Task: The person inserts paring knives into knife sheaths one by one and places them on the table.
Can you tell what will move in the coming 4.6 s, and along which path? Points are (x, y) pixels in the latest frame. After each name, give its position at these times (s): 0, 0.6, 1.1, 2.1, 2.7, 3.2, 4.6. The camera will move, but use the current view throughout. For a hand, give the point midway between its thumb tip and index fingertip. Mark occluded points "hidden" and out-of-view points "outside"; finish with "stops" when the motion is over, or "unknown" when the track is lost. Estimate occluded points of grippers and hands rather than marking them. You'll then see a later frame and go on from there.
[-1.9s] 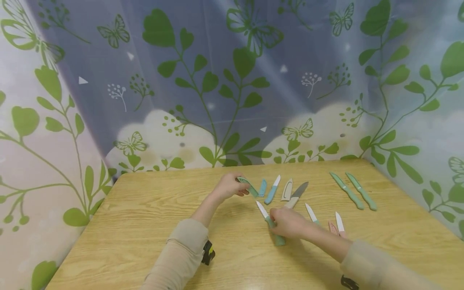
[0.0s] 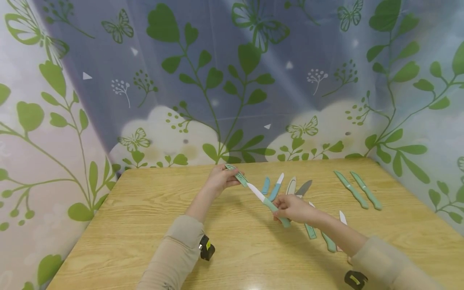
mint green knife sheath: (237, 176) (239, 174) (241, 176) (244, 177) (244, 178) (245, 178) (251, 180)
left hand: (239, 170) (241, 169) (243, 169) (246, 172) (247, 172) (247, 172) (253, 176)

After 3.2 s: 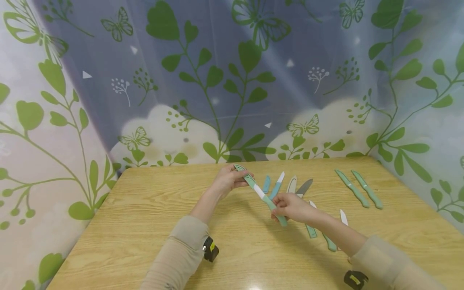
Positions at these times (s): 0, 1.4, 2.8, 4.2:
mint green paring knife with white blade: (268, 201) (269, 201) (271, 195) (322, 165)
mint green knife sheath: (246, 176) (251, 179) (254, 177) (313, 153)
left hand: (248, 171) (254, 174) (257, 173) (266, 173)
right hand: (270, 207) (270, 206) (270, 200) (321, 175)

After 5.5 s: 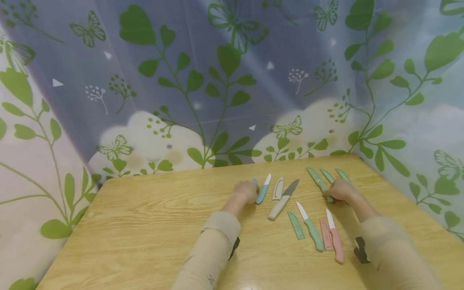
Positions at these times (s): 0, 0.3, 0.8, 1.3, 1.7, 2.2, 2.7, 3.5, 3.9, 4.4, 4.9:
blue paring knife with white blade: (264, 188) (264, 188) (264, 188) (264, 188) (264, 188) (262, 192) (261, 193) (259, 191) (258, 192) (259, 190) (251, 194)
blue knife sheath: (254, 183) (255, 185) (254, 191) (255, 196) (249, 191) (238, 185) (236, 185) (234, 186) (231, 183) (221, 173) (219, 172)
left hand: (256, 190) (253, 193) (251, 193) (248, 194) (243, 193) (237, 185) (235, 186) (234, 186) (230, 183) (223, 172) (221, 170)
right hand: (323, 194) (323, 194) (325, 195) (321, 188) (289, 180) (265, 185) (261, 190) (259, 191) (258, 193) (264, 192) (255, 198)

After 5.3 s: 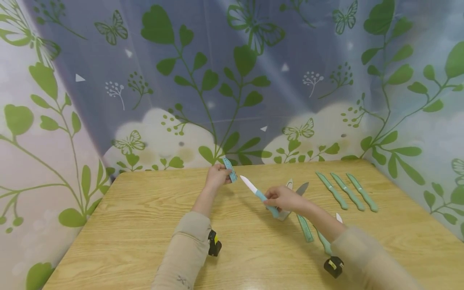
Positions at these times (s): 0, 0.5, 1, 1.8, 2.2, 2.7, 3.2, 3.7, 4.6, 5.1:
blue knife sheath: (229, 169) (232, 168) (234, 167) (237, 169) (239, 170) (241, 171) (241, 171) (243, 172) (247, 173) (250, 174)
left hand: (231, 168) (233, 166) (236, 166) (240, 168) (241, 169) (243, 170) (244, 171) (246, 173) (250, 174) (252, 175)

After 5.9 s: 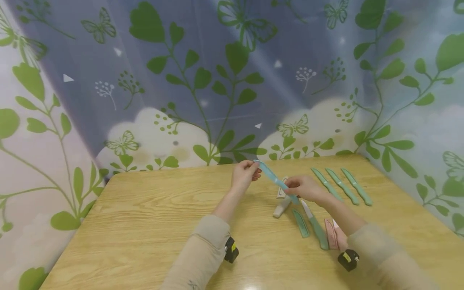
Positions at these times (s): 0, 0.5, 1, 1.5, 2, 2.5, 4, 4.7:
blue paring knife with white blade: (283, 185) (307, 176) (322, 181) (317, 185) (316, 187) stops
blue knife sheath: (266, 170) (298, 160) (315, 168) (310, 174) (309, 177) stops
beige knife with steel blade: (286, 200) (286, 200) (286, 200) (286, 200) (286, 200) (286, 200) (273, 197) (273, 193)
cream knife sheath: (281, 191) (281, 191) (281, 191) (286, 183) (285, 184) (281, 186) (243, 173) (227, 169)
left hand: (257, 163) (270, 178) (276, 182) (284, 186) (287, 191) (283, 194) (244, 181) (234, 170)
right hand: (281, 188) (303, 180) (318, 186) (316, 190) (317, 192) (310, 187) (275, 197) (274, 186)

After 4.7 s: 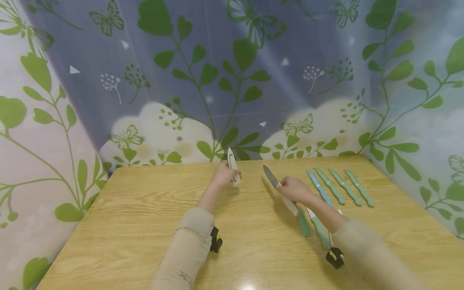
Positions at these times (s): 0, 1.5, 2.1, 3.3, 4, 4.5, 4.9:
beige knife with steel blade: (281, 190) (263, 194) stops
left hand: (237, 167) (226, 158) (232, 160) (239, 163) (242, 164) stops
right hand: (277, 185) (261, 193) (259, 191) stops

